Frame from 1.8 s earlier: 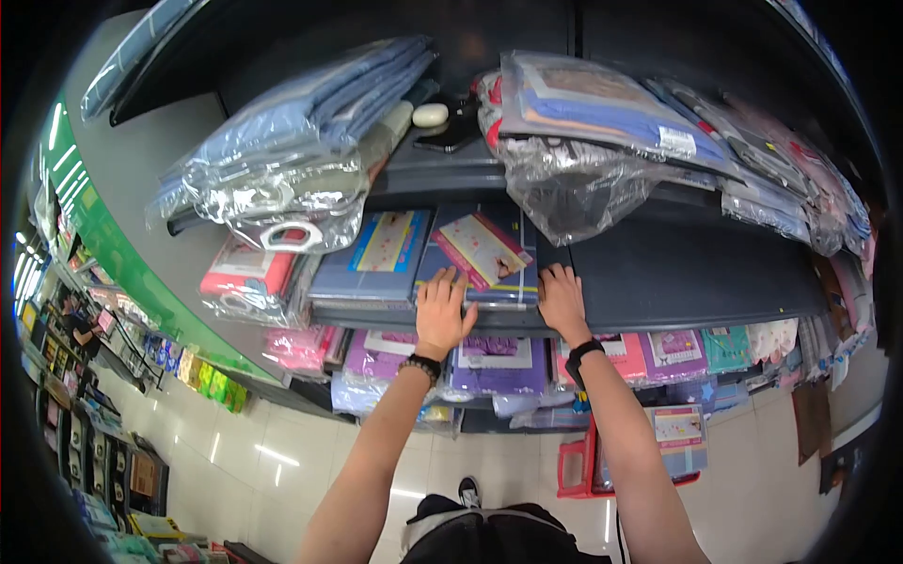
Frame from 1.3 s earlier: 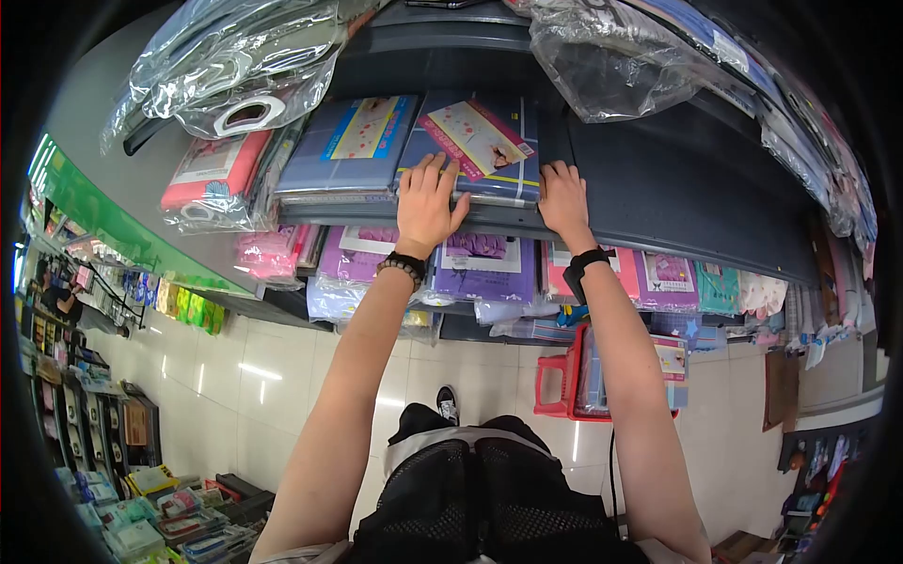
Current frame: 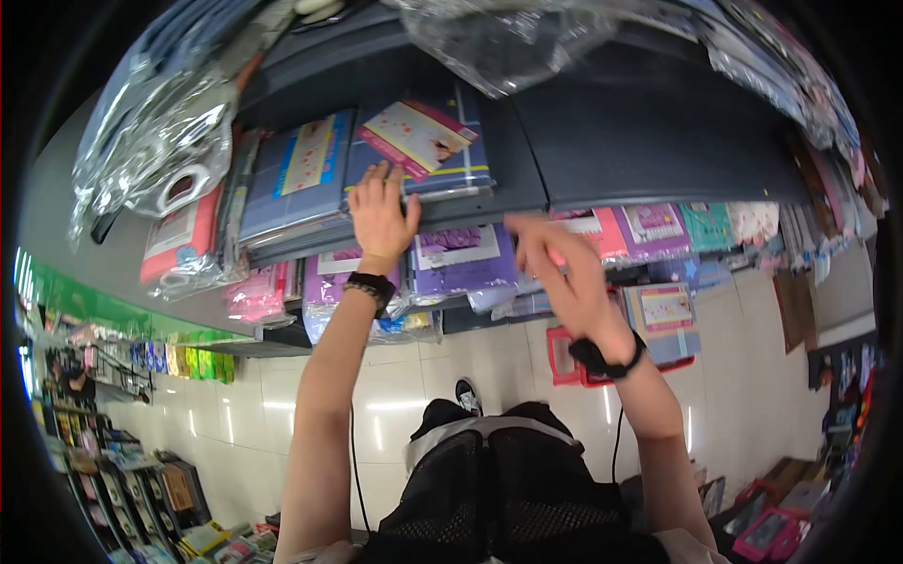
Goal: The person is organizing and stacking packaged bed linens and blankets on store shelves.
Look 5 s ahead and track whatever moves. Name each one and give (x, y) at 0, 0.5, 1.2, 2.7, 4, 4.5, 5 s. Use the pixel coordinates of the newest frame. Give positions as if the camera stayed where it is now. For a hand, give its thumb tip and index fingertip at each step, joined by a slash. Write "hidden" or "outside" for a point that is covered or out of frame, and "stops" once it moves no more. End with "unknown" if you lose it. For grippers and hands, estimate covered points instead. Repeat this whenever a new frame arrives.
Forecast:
blue and white striped sheet pack: (598, 330) (598, 330) (598, 330) (611, 322) (622, 214) (603, 182) (571, 157)
left hand: (414, 196)/(398, 166) (410, 192)/(398, 166) (425, 195)/(411, 169) (607, 331)/(585, 326) (616, 265)/(599, 255) (549, 244)/(518, 229) (518, 215)/(500, 202)
right hand: (536, 249)/(516, 221) (647, 520)/(611, 549) (715, 545)/(719, 546) (661, 399)/(659, 383) (663, 270)/(656, 239) (650, 230)/(647, 202) (616, 206)/(620, 178)

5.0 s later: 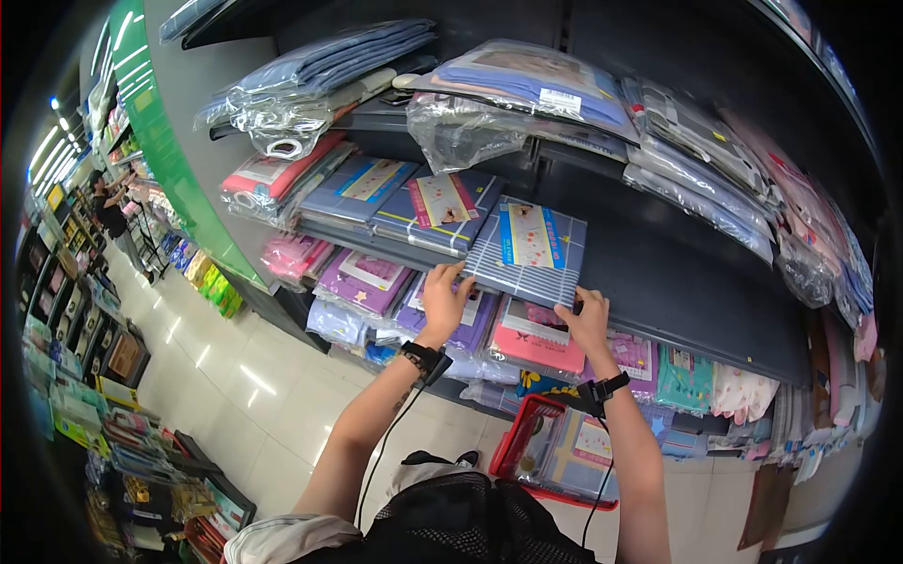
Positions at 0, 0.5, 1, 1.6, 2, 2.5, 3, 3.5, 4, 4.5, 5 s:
blue and white striped sheet pack: (528, 251) (531, 234) stops
left hand: (471, 278)/(462, 263) (482, 268)/(493, 250) (522, 275)/(522, 256) (536, 270)/(529, 252) stops
right hand: (560, 308)/(576, 289) (560, 288)/(577, 258) (560, 287)/(576, 256) (563, 283)/(576, 255) stops

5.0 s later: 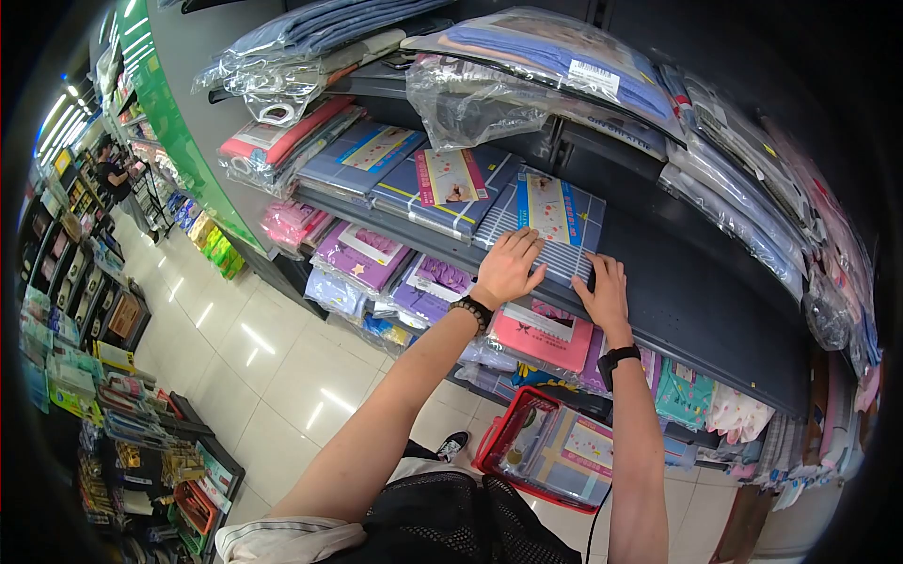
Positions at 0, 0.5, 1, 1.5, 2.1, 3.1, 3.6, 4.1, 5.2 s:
blue and tan plaid sheet pack: (578, 457) (578, 457) (578, 457) (578, 457) (578, 457) (587, 454) (584, 458) (582, 457) (588, 417)

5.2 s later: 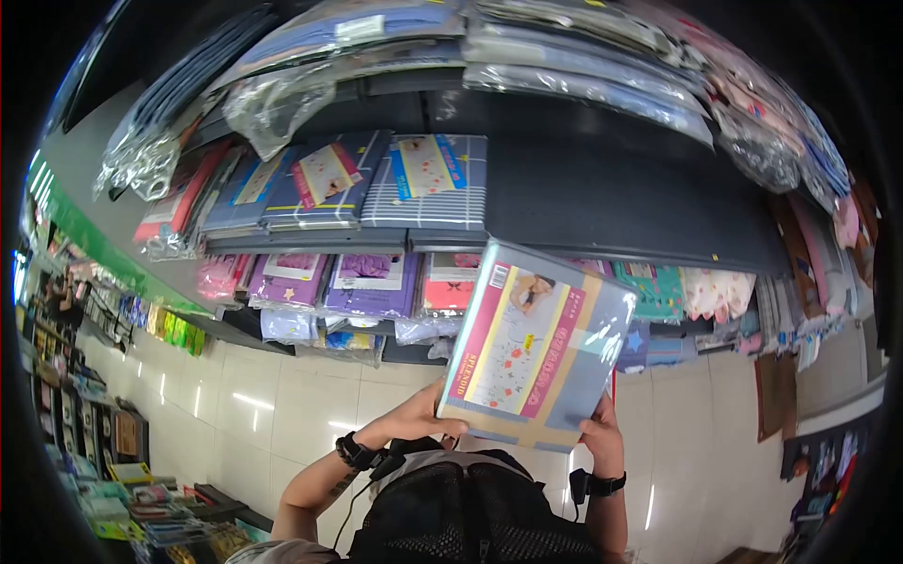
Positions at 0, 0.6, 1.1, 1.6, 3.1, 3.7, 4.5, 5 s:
blue and tan plaid sheet pack: (536, 348) (444, 200) (421, 176) stops
gray sheet pack with coral print: hidden (553, 395) (553, 395) (553, 395) (571, 391) (563, 388) (568, 230) (543, 185)
left hand: (467, 428)/(471, 372) (397, 265)/(376, 225) (400, 249)/(398, 215) (415, 257)/(406, 221) (426, 390)/(411, 392) (513, 407)/(507, 383) (435, 391)/(422, 385) (405, 444)/(395, 447)
right hand: (577, 421)/(586, 374) (485, 249)/(515, 211) (458, 227)/(486, 184) (456, 223)/(485, 188) (565, 417)/(562, 421) (599, 416)/(600, 412) (632, 295)/(638, 255) (575, 226)/(597, 189)

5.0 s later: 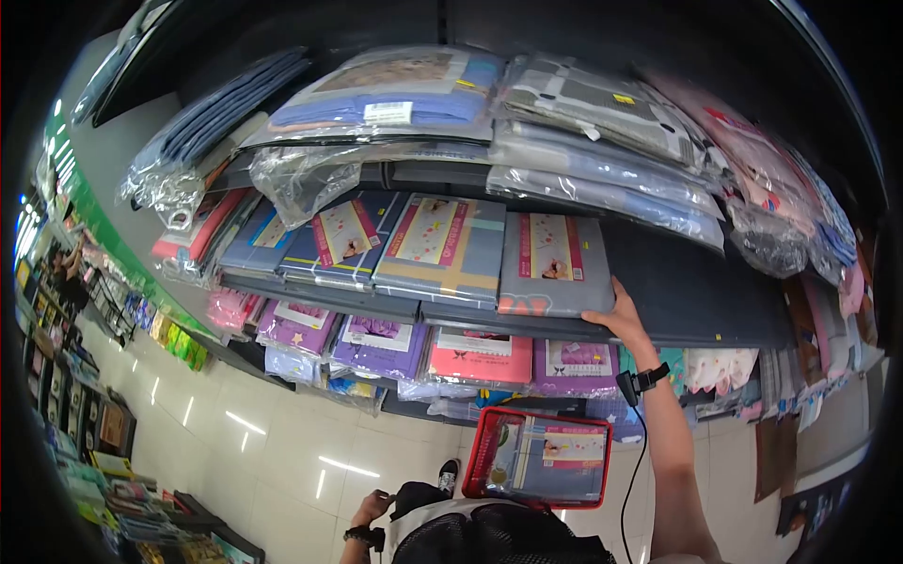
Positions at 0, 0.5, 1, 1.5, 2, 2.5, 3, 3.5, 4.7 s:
slate blue sheet pack with striped border: (560, 458) (560, 458) (565, 456) (563, 458) (575, 453) (555, 457) (573, 336) (559, 270) (555, 264)
left hand: (396, 496)/(385, 497) (404, 469)/(395, 466) (397, 483)/(391, 475) (410, 463)/(405, 457) (425, 447)/(422, 441) (481, 446)/(493, 412) (506, 388)/(503, 332) (462, 415)/(460, 404) (406, 553)/(397, 553)
right hand: (583, 311)/(608, 273) (578, 410)/(578, 408) (554, 482)/(550, 481) (554, 483)/(553, 489) (582, 474)/(586, 479) (607, 473)/(598, 459) (649, 422)/(655, 365) (605, 322)/(619, 297) (606, 337)/(649, 310)

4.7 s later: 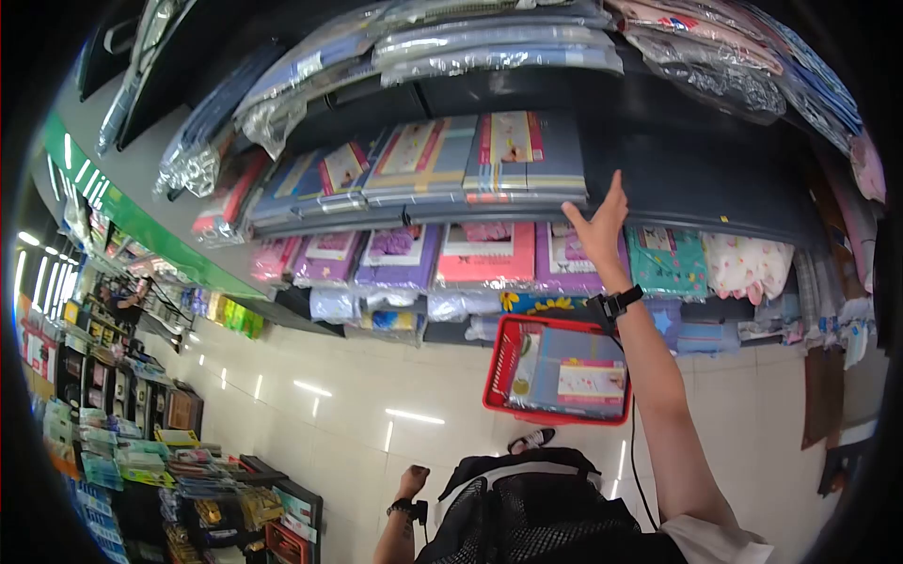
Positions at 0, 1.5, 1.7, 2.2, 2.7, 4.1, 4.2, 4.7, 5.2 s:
blue-gray sheet pack with pink label: (578, 372) (596, 369) (598, 366) (583, 367) (606, 361) (646, 166) (645, 166) (642, 168) (643, 160)
left hand: (427, 469)/(421, 470) (601, 401)/(589, 416) (608, 395)/(599, 408) (600, 390)/(586, 402) (623, 398)/(598, 398) (599, 395)/(597, 411) (599, 397)/(593, 411) (596, 394)/(581, 410) (596, 391)/(581, 393)
right hand: (569, 207)/(611, 175) (727, 430)/(726, 427) (726, 418)/(724, 414) (727, 376)/(726, 376) (695, 331)/(679, 321) (681, 200)/(682, 151) (681, 199)/(682, 154) (676, 208)/(674, 168) (684, 187)/(681, 168)

